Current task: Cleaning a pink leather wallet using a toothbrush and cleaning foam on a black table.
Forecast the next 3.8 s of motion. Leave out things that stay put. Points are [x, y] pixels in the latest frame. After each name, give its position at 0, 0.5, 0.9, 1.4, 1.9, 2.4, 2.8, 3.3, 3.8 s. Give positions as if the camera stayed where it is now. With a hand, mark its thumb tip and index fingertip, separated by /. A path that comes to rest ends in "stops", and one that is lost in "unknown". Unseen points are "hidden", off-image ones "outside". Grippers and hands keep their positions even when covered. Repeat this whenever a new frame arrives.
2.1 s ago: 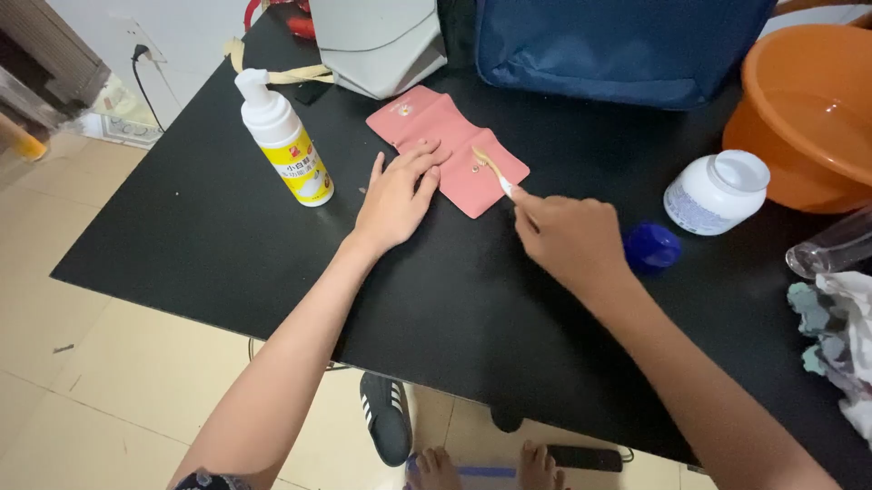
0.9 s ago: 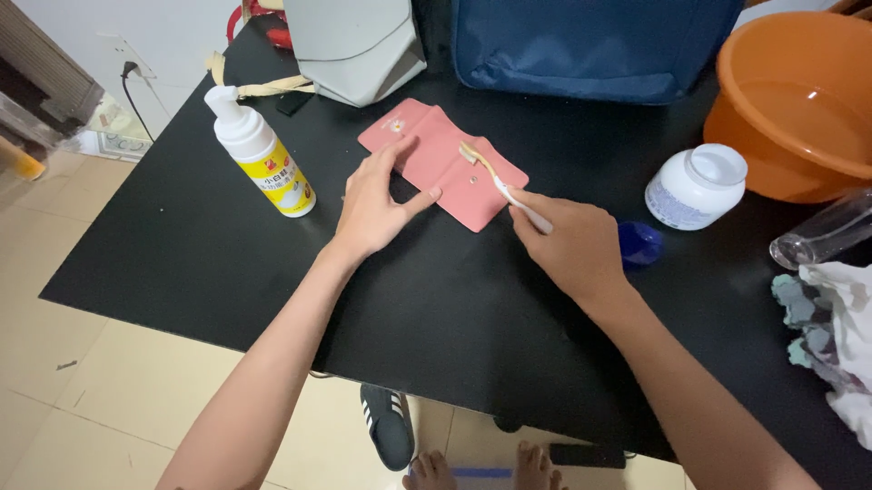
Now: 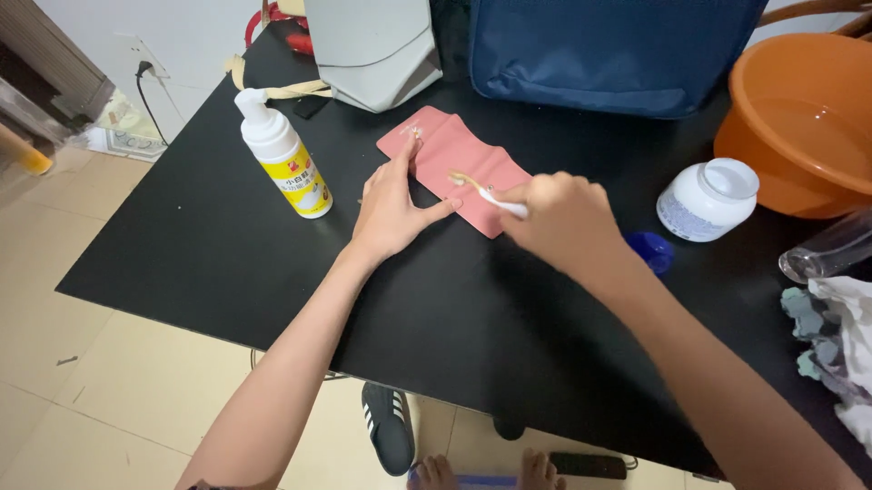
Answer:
white and yellow toothbrush: [490, 197] [484, 193] [479, 202] [506, 177] [487, 194] [474, 199] [479, 187] [483, 172] [489, 169]
right hand: [493, 212]/[510, 204] [479, 206]/[514, 199] [479, 214]/[500, 211] [505, 187]/[541, 200] [486, 203]/[503, 195] [478, 210]/[493, 206] [476, 202]/[507, 202] [493, 186]/[518, 198] [490, 175]/[525, 196]

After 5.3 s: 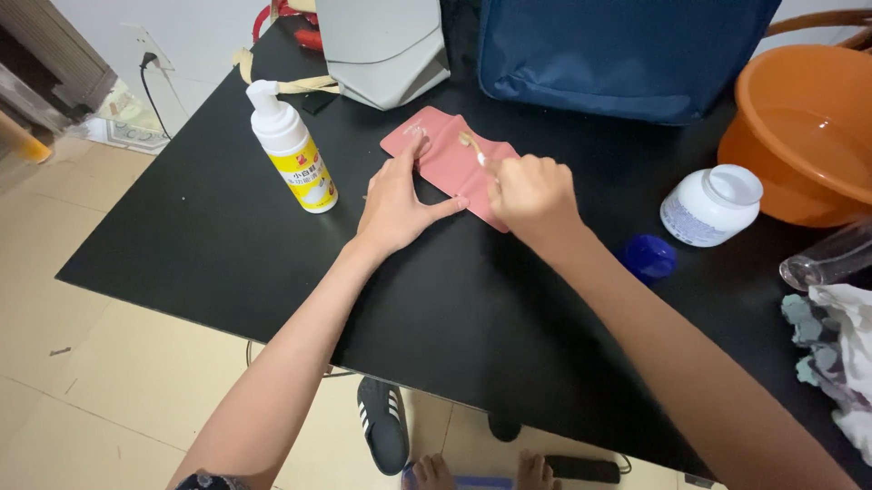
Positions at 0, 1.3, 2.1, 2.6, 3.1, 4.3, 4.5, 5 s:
pink leather wallet: [455, 163] [483, 158] [479, 176] [497, 147] [496, 151] [486, 159] stops
white and yellow toothbrush: [484, 161] [520, 174] [501, 186] [520, 185] [543, 198] [503, 204] stops
left hand: [465, 210]/[421, 135] [457, 205]/[449, 179] [449, 241]/[463, 219] [485, 200]/[486, 193] [477, 210]/[478, 188] [447, 130]/[443, 128] [463, 127]/[458, 128] [465, 124]/[468, 127]
right hand: [499, 171]/[514, 190] [522, 177]/[561, 206] [509, 205]/[508, 193] [526, 209]/[527, 191] [554, 225]/[546, 205] [511, 240]/[513, 228] stops

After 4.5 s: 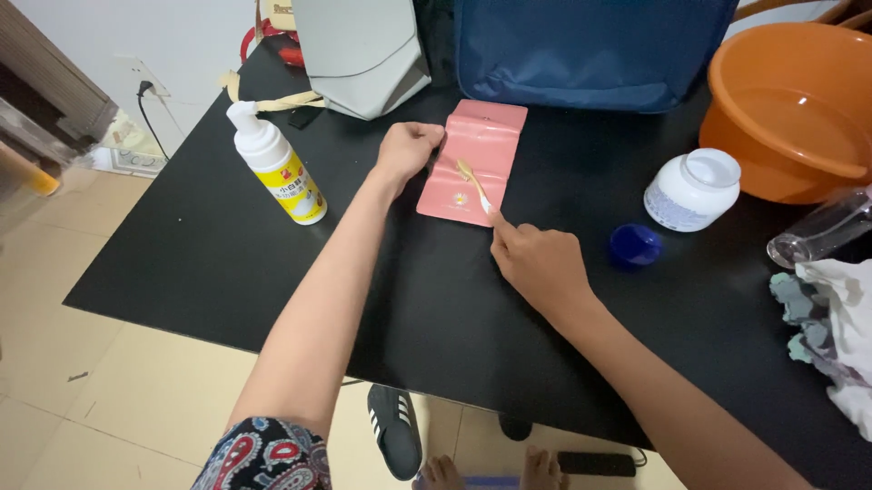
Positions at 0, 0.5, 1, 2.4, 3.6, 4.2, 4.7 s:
pink leather wallet: [473, 162] [469, 162] [442, 157] [436, 161] [423, 157] stops
white and yellow toothbrush: [486, 206] [486, 210] [481, 202] [473, 228] [480, 217] [495, 211] [494, 217]
left hand: [446, 132]/[442, 133] [448, 128]/[452, 131] [392, 141]/[391, 144] [385, 145]/[383, 148] [372, 143]/[368, 144] [369, 145]/[366, 146] [365, 144]/[360, 145]
right hand: [497, 236]/[499, 230] [499, 241]/[499, 232] [497, 235]/[489, 217] [492, 253]/[481, 237] [501, 239]/[493, 228] [514, 231]/[502, 218] [514, 237]/[508, 225]

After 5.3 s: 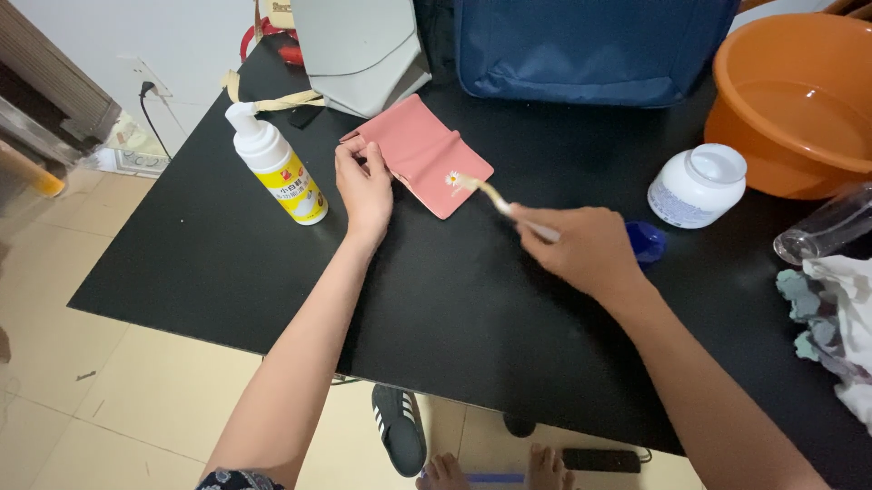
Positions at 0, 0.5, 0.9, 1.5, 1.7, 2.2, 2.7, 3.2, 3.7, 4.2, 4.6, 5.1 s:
pink leather wallet: [421, 152] [420, 159] [421, 153] [421, 154] [422, 155] [421, 154] [422, 153] [421, 154] [420, 156] [421, 157] [422, 156] [454, 147]
white and yellow toothbrush: [508, 210] [502, 215] [520, 201] [520, 205] [511, 210] [524, 203] [523, 203] [505, 216] [491, 224] [489, 215] [486, 217] [535, 190]
left hand: [366, 143]/[363, 145] [368, 145]/[364, 146] [370, 145]/[367, 145] [369, 144]/[367, 144] [368, 144]/[365, 144] [366, 145]/[366, 145] [370, 144]/[367, 146] [367, 145]/[366, 145] [370, 145]/[366, 145] [367, 145]/[366, 145] [372, 145]/[368, 144] [423, 155]/[414, 167]
right hand: [529, 226]/[521, 217] [521, 233]/[511, 222] [531, 220]/[529, 210] [534, 220]/[532, 211] [529, 232]/[520, 219] [538, 221]/[536, 209] [536, 222]/[538, 211] [524, 236]/[516, 226] [509, 239]/[500, 227] [507, 235]/[494, 226] [504, 238]/[492, 230] [542, 214]/[544, 206]

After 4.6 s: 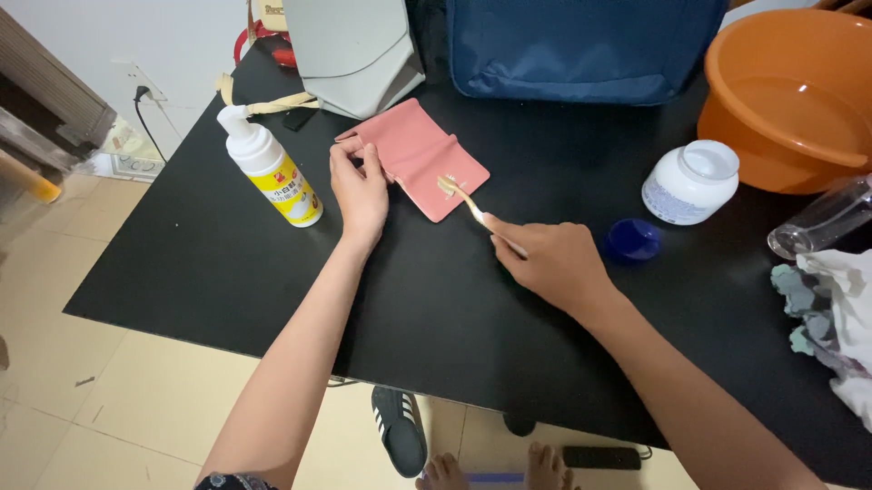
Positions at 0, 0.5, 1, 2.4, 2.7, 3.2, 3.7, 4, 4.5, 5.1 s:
pink leather wallet: [417, 157] [449, 147] [457, 147] [483, 196] [483, 197] [448, 174] [456, 182] [457, 179] [444, 172] [443, 170]
white and yellow toothbrush: [481, 216] [530, 189] [553, 180] [514, 198] [505, 204] [504, 212] [490, 219] [510, 199] [508, 206] [493, 209]
left hand: [367, 146]/[363, 145] [418, 156]/[409, 168] [375, 153]/[375, 142] [431, 175]/[424, 198] [443, 180]/[435, 190] [401, 154]/[398, 165] [410, 159]/[406, 171] [411, 159]/[405, 171] [397, 152]/[393, 163] [393, 148]/[393, 161]
right hand: [499, 238]/[488, 229] [537, 213]/[539, 205] [562, 197]/[559, 186] [528, 215]/[520, 208] [523, 224]/[508, 209] [526, 230]/[512, 213] [511, 238]/[496, 222] [527, 220]/[516, 209] [523, 225]/[516, 211] [512, 231]/[500, 210]

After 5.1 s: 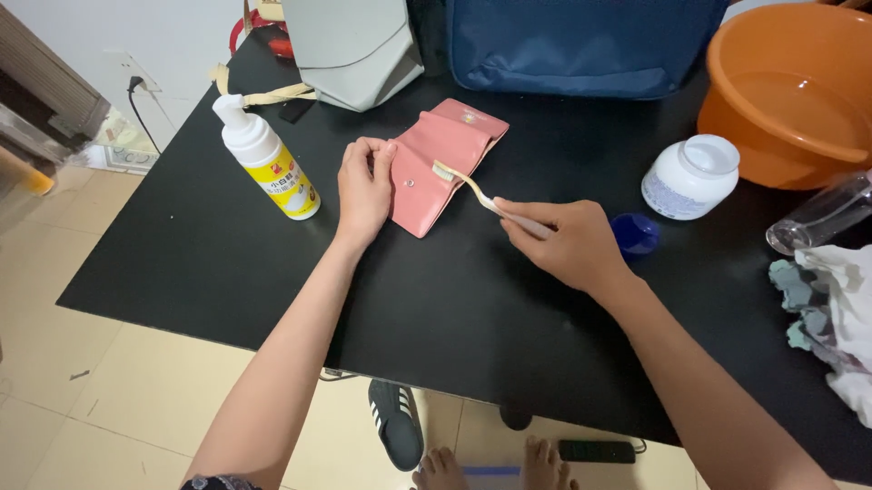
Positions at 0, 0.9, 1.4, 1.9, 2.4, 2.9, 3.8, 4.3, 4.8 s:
white and yellow toothbrush: [490, 203] [482, 228] [486, 226] [480, 235] [488, 213] [497, 203] [493, 206] [471, 233] [481, 231]
left hand: [390, 141]/[389, 154] [383, 139]/[382, 152] [381, 138]/[381, 150] [383, 140]/[382, 152] [384, 139]/[385, 152] [385, 140]/[386, 153] [388, 141]/[387, 154] [401, 148]/[403, 161] [407, 154]/[407, 167]
right hand: [509, 225]/[498, 204] [503, 244]/[488, 231] [509, 245]/[493, 229] [504, 255]/[490, 239] [509, 233]/[496, 216] [517, 222]/[505, 203] [513, 225]/[503, 210] [493, 247]/[483, 235] [505, 245]/[490, 231]

